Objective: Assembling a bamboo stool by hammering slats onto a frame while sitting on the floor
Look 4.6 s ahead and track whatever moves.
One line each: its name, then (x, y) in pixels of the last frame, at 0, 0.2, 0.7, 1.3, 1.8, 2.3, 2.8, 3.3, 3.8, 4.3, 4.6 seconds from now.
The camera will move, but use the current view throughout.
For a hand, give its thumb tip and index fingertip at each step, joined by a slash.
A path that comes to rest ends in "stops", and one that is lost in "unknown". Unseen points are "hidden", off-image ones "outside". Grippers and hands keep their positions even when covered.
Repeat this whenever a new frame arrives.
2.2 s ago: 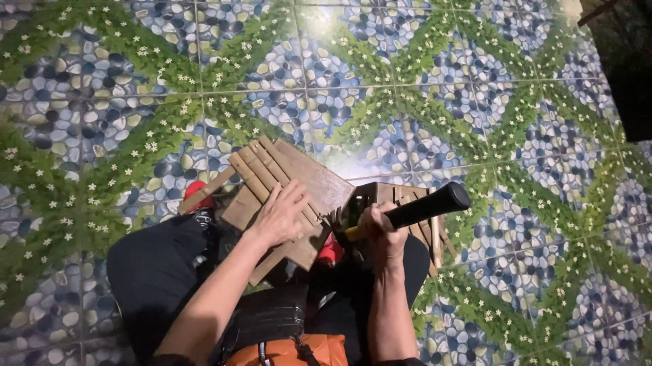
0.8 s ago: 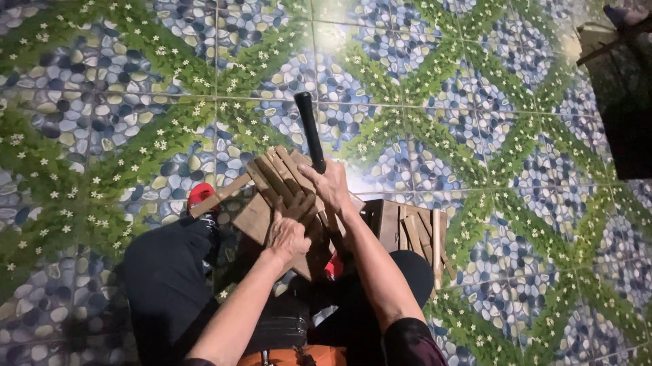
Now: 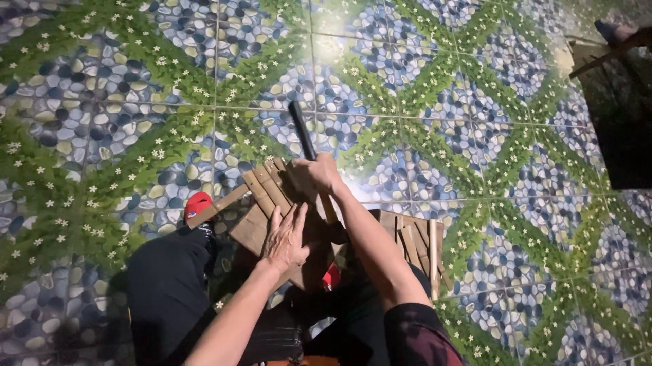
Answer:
claw hammer with yellow and black handle: (318, 178) (306, 181) (334, 191) (408, 256) (392, 218) (375, 203) (364, 206) (312, 229) (282, 260) (281, 266) (290, 254)
left hand: (307, 246)/(305, 204) (294, 247)/(300, 212) (314, 248)/(301, 230) (320, 247)/(326, 223) (324, 249)/(315, 211) (325, 250)/(313, 211) (319, 258)/(312, 211) (304, 257)/(305, 223) (298, 242)/(316, 214) stops
right hand: (297, 162)/(305, 172) (273, 170)/(289, 177) (310, 178)/(320, 181) (404, 240)/(404, 251) (380, 214)/(388, 219) (359, 210)/(365, 212) (348, 215)/(352, 213) (295, 250)/(306, 242) (256, 275)/(266, 269) (260, 278)/(265, 279) (272, 271)/(271, 265)

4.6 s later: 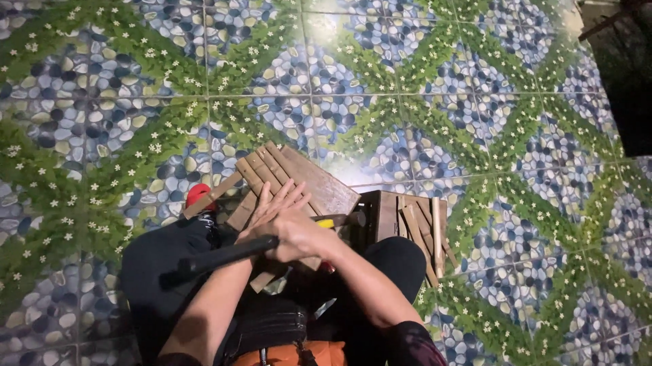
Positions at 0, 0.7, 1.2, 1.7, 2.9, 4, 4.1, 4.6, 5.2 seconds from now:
claw hammer with yellow and black handle: (285, 238) (300, 266) (346, 276) (398, 256) (375, 250) (367, 252) (364, 252) stops
bamboo stool frame with slats: (276, 196) (275, 195) (276, 199) (278, 201) (277, 214) stops
left hand: (299, 225)/(311, 199) (303, 244)/(310, 196) (306, 251)/(314, 197) (293, 252)/(314, 203) (325, 234)/(305, 185) (325, 191)/(326, 192) stops
right hand: (268, 255)/(266, 250) (298, 285)/(290, 290) (344, 293)/(325, 285) (386, 262)/(389, 259) (374, 268)/(373, 234) (357, 264)/(365, 222) (355, 266)/(365, 224) (353, 266)/(365, 227) (353, 272)/(364, 230)

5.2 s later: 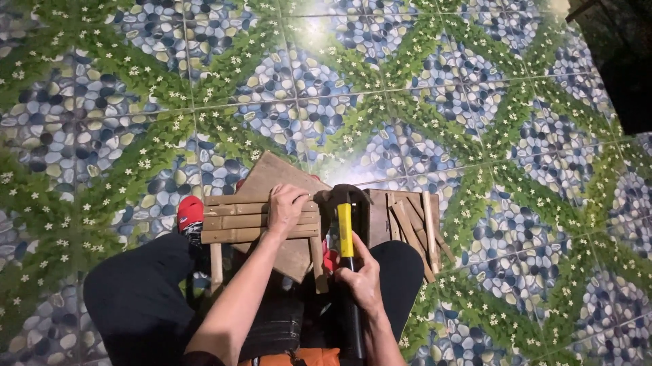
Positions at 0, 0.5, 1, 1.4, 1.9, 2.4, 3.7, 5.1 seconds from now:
claw hammer with yellow and black handle: (347, 256) (346, 257) (344, 257) (340, 259) (337, 259) (336, 257) (337, 258) (338, 271)
left hand: (309, 195)/(309, 194) (307, 189)/(307, 197) (311, 190)/(315, 198) (311, 191)/(315, 198) (313, 196)/(314, 203) (311, 196)/(313, 198) (294, 186)/(295, 190) (280, 210)/(281, 212)
right hand: (340, 273)/(349, 230) (339, 270)/(345, 229) (335, 268)/(344, 228) (333, 269)/(340, 229) (332, 270)/(339, 231) (333, 273)/(334, 230) (332, 270)/(338, 229) (334, 289)/(337, 243)

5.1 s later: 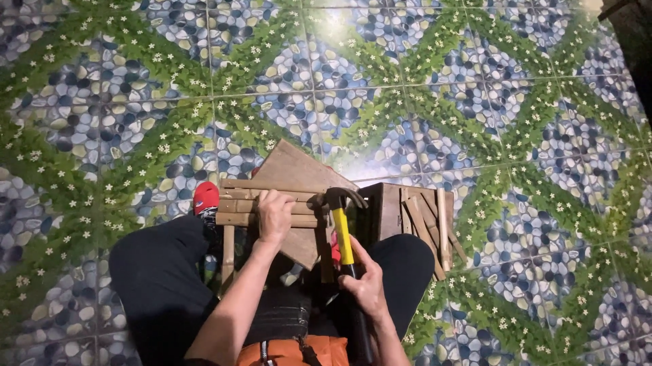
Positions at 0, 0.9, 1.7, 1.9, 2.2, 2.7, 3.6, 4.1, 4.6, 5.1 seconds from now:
claw hammer with yellow and black handle: (347, 262) (345, 261) (346, 226) (341, 223) stops
left hand: (293, 200)/(294, 202) (291, 190)/(293, 195) (293, 175)/(294, 174) stops
right hand: (343, 280)/(348, 234) (336, 269)/(336, 235) (335, 236)/(336, 204) (331, 235)/(328, 202) (330, 233)/(328, 201) (332, 233)/(333, 202) stops

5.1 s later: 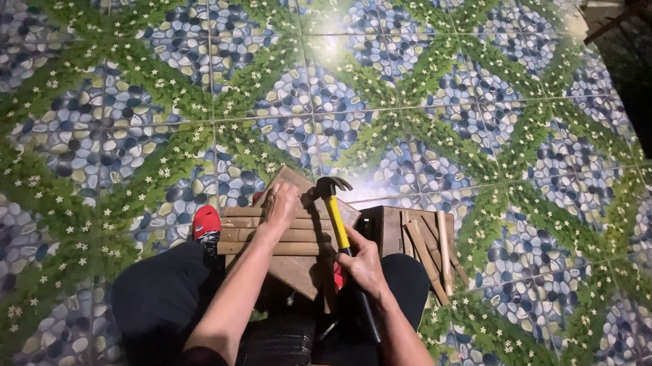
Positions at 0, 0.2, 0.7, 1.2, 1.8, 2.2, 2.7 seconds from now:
claw hammer with yellow and black handle: (344, 247) (344, 248) (342, 250) (335, 251) (332, 250) stops
right hand: (337, 257)/(339, 224) (340, 258)/(339, 226) (334, 259)/(331, 227) (325, 260)/(318, 229) stops

